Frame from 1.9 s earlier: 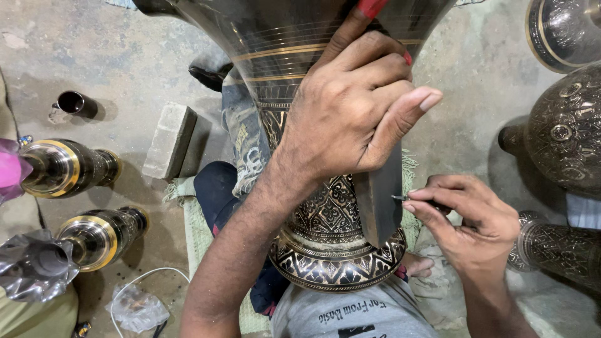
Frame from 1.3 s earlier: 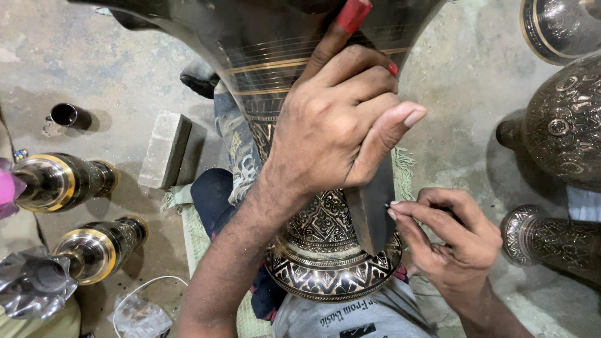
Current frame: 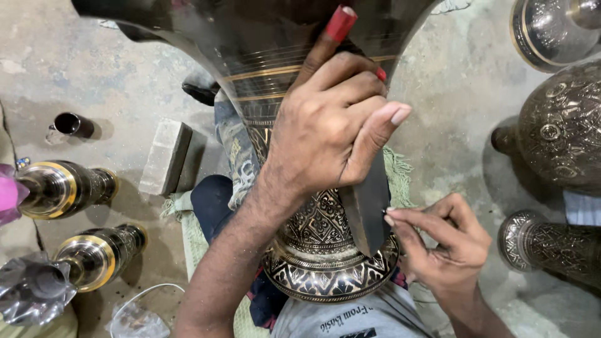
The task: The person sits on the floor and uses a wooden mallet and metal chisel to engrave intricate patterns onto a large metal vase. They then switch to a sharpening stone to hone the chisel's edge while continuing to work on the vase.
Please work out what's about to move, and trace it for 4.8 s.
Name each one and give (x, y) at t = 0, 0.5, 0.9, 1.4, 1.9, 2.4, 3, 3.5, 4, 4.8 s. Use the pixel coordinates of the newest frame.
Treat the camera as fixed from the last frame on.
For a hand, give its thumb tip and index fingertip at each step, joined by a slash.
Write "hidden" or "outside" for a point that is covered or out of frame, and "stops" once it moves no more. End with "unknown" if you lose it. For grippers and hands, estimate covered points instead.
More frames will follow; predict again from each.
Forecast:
small metal chisel: (416, 223) (409, 207) (410, 227) (405, 202) (406, 215) (408, 211) (407, 203) (406, 197) (409, 208) (406, 189)
left hand: (402, 108)/(387, 104) (398, 104)/(386, 102) (395, 101)/(382, 101) (391, 105)/(380, 106) (387, 102)/(377, 103) (390, 104)/(382, 105) (392, 107)/(383, 109) (390, 106)/(381, 108) (387, 101)/(379, 105) (386, 107)/(378, 108)
right hand: (394, 213)/(398, 196) (390, 211)/(393, 195) (387, 210)/(391, 192) (385, 208)/(389, 193) (382, 206)/(388, 189) (382, 205)/(387, 187) (385, 201)/(388, 183) (386, 194)/(391, 177) stops

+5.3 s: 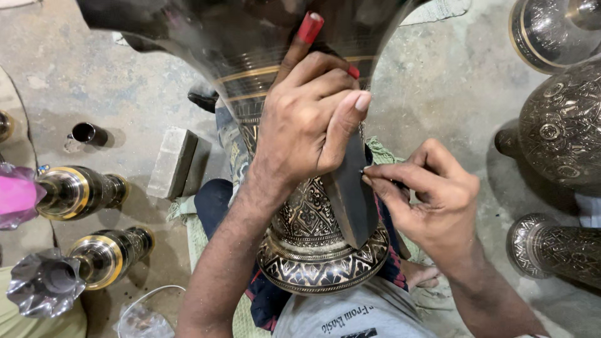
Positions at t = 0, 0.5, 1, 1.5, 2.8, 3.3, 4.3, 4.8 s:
small metal chisel: (396, 184) (411, 208) (429, 195) (414, 215) (412, 220) (414, 213) (412, 219) (408, 221)
left hand: (364, 98)/(357, 105) (376, 95)/(370, 93) (377, 98)/(374, 99) (376, 96)/(371, 100) (378, 103)/(371, 107) (381, 103)/(374, 107) (383, 107)/(376, 107) (383, 108)/(375, 108)
right hand: (375, 183)/(373, 165) (404, 198)/(399, 196) (416, 186)/(413, 183) (397, 209)/(398, 196) (394, 219)/(396, 203) (397, 212)/(400, 199) (388, 220)/(392, 206) (388, 216)/(388, 202)

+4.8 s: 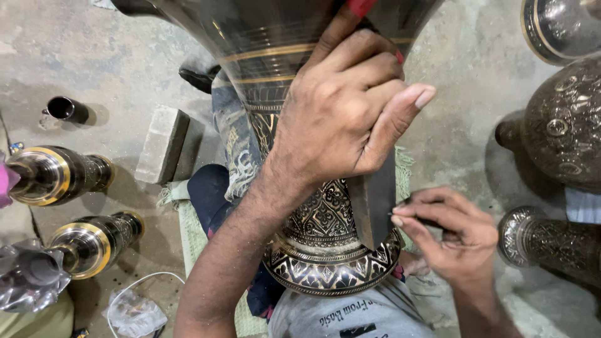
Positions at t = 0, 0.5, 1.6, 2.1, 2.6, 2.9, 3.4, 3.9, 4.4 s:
small metal chisel: (421, 220) (422, 204) (415, 218) (411, 229) (410, 234) (412, 234) (412, 216) (408, 218) (411, 229)
left hand: (419, 98)/(404, 96) (419, 97)/(399, 100) (411, 89)/(393, 86) (396, 81)/(383, 84) (403, 85)/(391, 86) (401, 85)/(390, 86) (401, 86)/(384, 98) (397, 89)/(383, 98) (401, 80)/(387, 87)
right hand: (399, 213)/(401, 198) (403, 216)/(403, 202) (398, 223)/(398, 208) (390, 220)/(392, 205) (388, 223)/(389, 209) (390, 222)/(390, 208) (389, 223)/(390, 210) (387, 221)/(388, 208) (388, 225)/(391, 213)

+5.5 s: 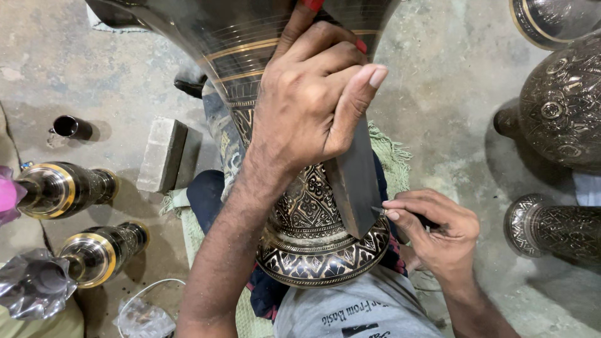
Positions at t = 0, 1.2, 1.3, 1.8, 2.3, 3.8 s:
small metal chisel: (409, 216) (410, 213) (409, 211) (408, 220) (405, 220) (403, 199)
left hand: (371, 75)/(369, 74) (379, 76)/(369, 76) (379, 77)/(369, 77) (387, 84)/(377, 87) (382, 83)/(373, 89) (375, 82)/(367, 85)
right hand: (391, 211)/(393, 200) (391, 210)/(395, 196) (388, 210)/(393, 195) (388, 220)/(390, 204) (389, 222)/(388, 202) (385, 201)/(389, 185)

